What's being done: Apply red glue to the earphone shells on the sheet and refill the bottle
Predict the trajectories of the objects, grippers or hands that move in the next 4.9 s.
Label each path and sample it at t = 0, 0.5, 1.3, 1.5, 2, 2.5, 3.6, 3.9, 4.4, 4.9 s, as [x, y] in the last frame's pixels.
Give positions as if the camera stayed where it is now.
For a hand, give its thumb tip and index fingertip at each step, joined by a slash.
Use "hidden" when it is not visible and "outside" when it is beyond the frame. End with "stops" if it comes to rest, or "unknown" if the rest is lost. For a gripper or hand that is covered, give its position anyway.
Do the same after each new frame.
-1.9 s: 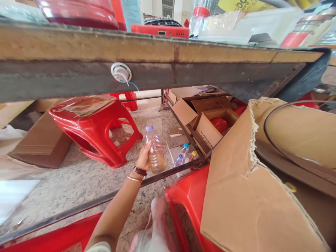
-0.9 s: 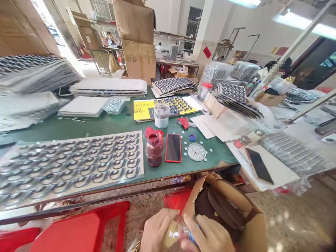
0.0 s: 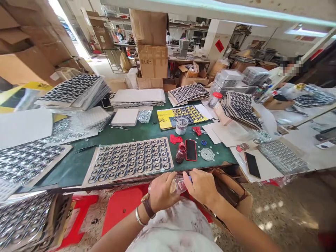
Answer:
clear plastic bottle with blue neck ring: [172, 185] [172, 174] [162, 194] [167, 179] [169, 180] [154, 183] [147, 168] [148, 168] stops
light blue bottle cap: [190, 179] [186, 175] [180, 169] [178, 167] [196, 152] [224, 155] stops
red glue bottle: [181, 153] [181, 153] [181, 153] [181, 153] [181, 153] [181, 153] [174, 169] stops
left hand: [179, 195]/[179, 177] [176, 181]/[178, 167] [162, 213]/[166, 196] [175, 192]/[180, 176] [171, 193]/[178, 178] [160, 183]/[159, 167] [155, 170]/[163, 159] [156, 169]/[164, 160] stops
right hand: [187, 173]/[191, 181] [182, 161]/[186, 167] [172, 210]/[180, 191] [175, 174]/[181, 166] [199, 154]/[200, 147] [210, 151]/[212, 143] [176, 174]/[177, 160] stops

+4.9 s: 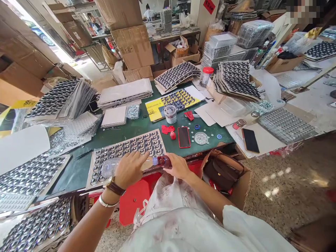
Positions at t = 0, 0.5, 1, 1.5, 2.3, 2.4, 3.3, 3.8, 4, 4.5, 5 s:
clear plastic bottle with blue neck ring: [128, 166] [132, 167] [134, 171] [133, 176] [136, 168] [138, 169] [163, 172] [163, 183] [169, 185] [168, 179] [168, 186]
light blue bottle cap: [219, 137] [219, 137] [219, 137] [219, 137] [219, 137] [219, 137] [179, 160] [178, 174] [178, 175] [185, 170] [190, 180]
red glue bottle: [164, 162] [165, 161] [166, 161] [165, 164] [171, 142] stops
left hand: [137, 166]/[148, 155] [142, 166]/[148, 155] [142, 172]/[147, 157] [139, 178]/[146, 165] [146, 168]/[141, 153] [146, 169]/[141, 156] [165, 178]/[168, 163] [163, 191]/[166, 178] [168, 191]/[172, 179] [166, 187]/[172, 173] [167, 195]/[173, 183]
right hand: [164, 168]/[164, 155] [164, 169]/[163, 154] [164, 170]/[162, 154] [165, 172]/[160, 158] [166, 147]/[169, 136] [167, 149]/[170, 135] [178, 163]/[176, 155] [165, 190]/[170, 178] [164, 183]/[170, 176] [176, 181]/[171, 168] [177, 191]/[186, 183]

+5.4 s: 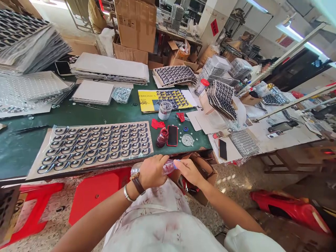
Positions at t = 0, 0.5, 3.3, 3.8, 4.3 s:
clear plastic bottle with blue neck ring: [155, 169] [167, 172] hidden hidden hidden
clear bottle of yellow liquid with handwriting: hidden hidden hidden [165, 183] [153, 185]
yellow bottle cap: hidden hidden hidden [163, 179] [157, 174]
left hand: [164, 174]/[168, 162] [167, 182]/[172, 172] unknown

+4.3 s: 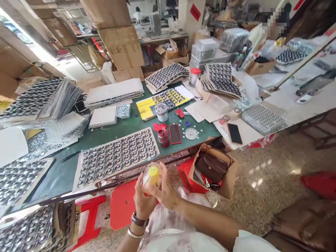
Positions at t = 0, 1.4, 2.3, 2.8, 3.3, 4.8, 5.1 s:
red glue bottle: [163, 138] [163, 138] [163, 138] [163, 138] [163, 138] [166, 133] [193, 141]
clear bottle of yellow liquid with handwriting: [151, 182] [129, 183] [133, 178] [121, 199] [115, 200] [108, 185] [117, 171]
yellow bottle cap: [153, 172] [147, 175] [154, 173] [145, 190] [136, 189] [171, 148] [171, 148]
right hand: [150, 188]/[161, 162] [130, 176]/[143, 175] [138, 187]/[155, 173] [144, 200]/[141, 187] [139, 199]/[124, 192] [158, 139]/[164, 130] [186, 144]/[191, 136]

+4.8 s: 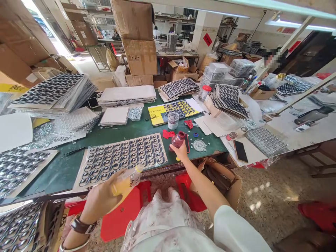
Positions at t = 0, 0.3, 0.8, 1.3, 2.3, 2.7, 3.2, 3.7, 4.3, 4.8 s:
red glue bottle: [178, 141] [210, 153] [201, 178] [198, 180] [199, 181] [199, 181] [199, 180] [197, 179] stops
clear bottle of yellow liquid with handwriting: [122, 184] [135, 171] [165, 166] [170, 166] [178, 163] [181, 163] [184, 161] [184, 161] stops
left hand: [116, 191]/[124, 169] [130, 176]/[134, 156] [158, 167]/[174, 154] [166, 170]/[184, 160] [176, 169]/[192, 160] [180, 167]/[194, 159] [184, 166]/[196, 159] [185, 167]/[196, 159] [186, 169]/[196, 161] [184, 169]/[194, 161]
right hand: [171, 145]/[177, 138] [203, 154]/[206, 147] [195, 187]/[201, 171] [190, 187]/[197, 171] [189, 188]/[196, 172] [189, 188]/[196, 173] [189, 187]/[196, 173] [187, 186]/[195, 171] [185, 188]/[193, 173] [185, 188]/[193, 173]

